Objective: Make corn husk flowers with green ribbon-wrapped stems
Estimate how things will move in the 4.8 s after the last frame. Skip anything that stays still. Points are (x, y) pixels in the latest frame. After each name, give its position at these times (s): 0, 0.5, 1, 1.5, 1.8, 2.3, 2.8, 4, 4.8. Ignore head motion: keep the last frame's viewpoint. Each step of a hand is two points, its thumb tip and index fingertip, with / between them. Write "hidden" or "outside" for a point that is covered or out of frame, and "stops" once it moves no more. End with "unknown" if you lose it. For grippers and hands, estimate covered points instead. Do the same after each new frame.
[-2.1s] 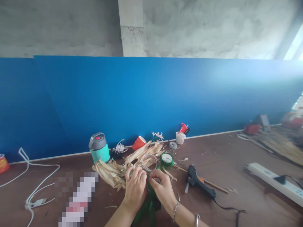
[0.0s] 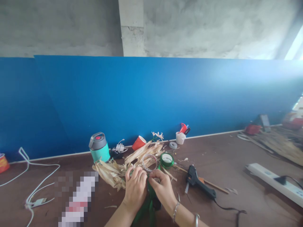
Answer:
small corn husk flower: (146, 172) (146, 169) (146, 168) (147, 169) (145, 168) (127, 163) (112, 165) (117, 173) (126, 178)
green satin ribbon: (146, 204) (145, 199) (144, 194) (141, 196) (140, 197) (125, 196) (123, 196) (132, 202) (135, 204)
black-handled scissors: (157, 204) (157, 204) (157, 204) (157, 204) (157, 204) (157, 204) (149, 188) (154, 184) (135, 191)
left hand: (144, 176)/(149, 179) (141, 172)/(145, 175) (143, 171)/(147, 164) (147, 173)/(149, 177) (144, 171)/(146, 176) (129, 162)/(128, 165) (116, 165)/(117, 164) (115, 171)/(114, 172) (122, 173)/(120, 173)
right hand: (151, 179)/(149, 181) (151, 167)/(151, 172) (154, 165)/(155, 170) (150, 170)/(150, 174) (151, 169)/(148, 171) (154, 182)/(156, 191) (157, 197)/(153, 188) (159, 191)/(158, 189) (147, 201)/(145, 197)

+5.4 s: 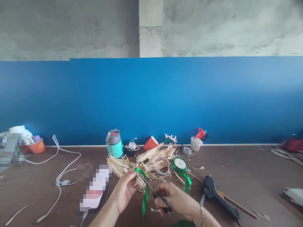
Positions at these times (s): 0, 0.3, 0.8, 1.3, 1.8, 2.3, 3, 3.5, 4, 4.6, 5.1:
small corn husk flower: (139, 179) (140, 180) (141, 181) (143, 182) (143, 184) (143, 185) (147, 175) (153, 175) (153, 174) (136, 165) (138, 166)
green satin ribbon: (145, 202) (147, 202) (148, 203) (147, 205) (145, 206) (144, 207) (138, 211) (146, 209) (148, 206) (140, 204) (137, 204)
black-handled scissors: (156, 194) (157, 194) (156, 194) (154, 194) (154, 196) (153, 196) (168, 173) (165, 178) (162, 177) (156, 193) (153, 193)
left hand: (137, 173)/(134, 172) (137, 174)/(134, 171) (139, 175)/(138, 174) (141, 177)/(138, 181) (141, 176)/(138, 182) (140, 176)/(137, 180) (146, 178)/(150, 181) (153, 180)/(157, 179) (154, 177)/(153, 182) (136, 169)/(136, 170) (139, 172)/(138, 178)
right hand: (153, 203)/(152, 200) (154, 202)/(154, 200) (151, 203)/(150, 196) (151, 203)/(148, 193) (147, 203)/(148, 194) (146, 204)/(147, 194) (167, 176)/(162, 174) (159, 187)/(160, 179) (154, 187)/(160, 177) (153, 201)/(155, 192) (152, 204)/(153, 196)

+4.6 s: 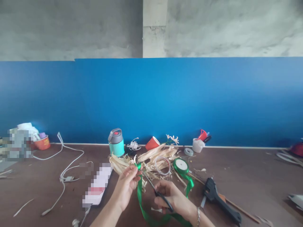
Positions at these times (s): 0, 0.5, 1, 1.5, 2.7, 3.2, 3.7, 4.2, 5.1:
green satin ribbon: (141, 203) (138, 202) (138, 203) (138, 203) (139, 205) (139, 205) (139, 205) (139, 207) (139, 210)
black-handled scissors: (157, 192) (156, 193) (154, 189) (154, 186) (153, 188) (154, 189) (154, 188) stops
left hand: (137, 168)/(137, 169) (141, 172)/(139, 177) (141, 173)/(140, 177) (141, 173)/(139, 177) (142, 173)/(140, 176) (141, 173)/(139, 176) (140, 173)/(139, 175) (143, 176)/(140, 178) (145, 179)/(142, 181)
right hand: (153, 200)/(156, 192) (152, 203)/(154, 196) (153, 200)/(151, 192) (160, 198)/(152, 188) (160, 198)/(149, 185) (160, 198)/(150, 187) (161, 197)/(150, 184) (162, 197)/(150, 184) (159, 195)/(149, 178)

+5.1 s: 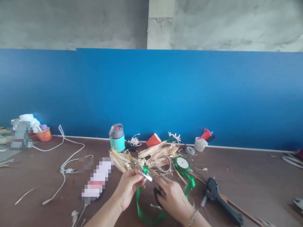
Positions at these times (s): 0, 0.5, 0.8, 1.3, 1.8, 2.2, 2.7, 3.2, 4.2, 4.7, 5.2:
green satin ribbon: (138, 206) (139, 207) (138, 208) (137, 209) (138, 211) (138, 211) (138, 212) (136, 212) (135, 213) stops
left hand: (145, 176)/(142, 177) (146, 177)/(142, 178) (146, 177)/(142, 179) (147, 177)/(145, 179) (148, 178)/(147, 180) (148, 179)/(147, 180) (147, 179)/(145, 181) (148, 181)/(148, 182) stops
right hand: (159, 192)/(149, 175) (159, 192)/(149, 178) (160, 192)/(150, 180) (161, 192)/(151, 181) (163, 191)/(153, 182) stops

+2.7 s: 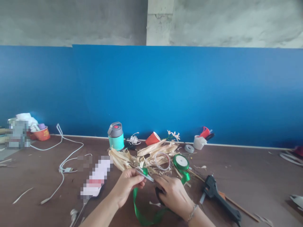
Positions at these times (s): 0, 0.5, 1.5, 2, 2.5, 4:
black-handled scissors: (155, 182) (154, 183) (155, 184) (154, 184) (154, 183) (160, 176)
right hand: (162, 189)/(152, 182) (162, 190)/(151, 180) (161, 191)/(151, 182) (161, 191)/(150, 182) (162, 191)/(151, 182) (162, 183)/(164, 180)

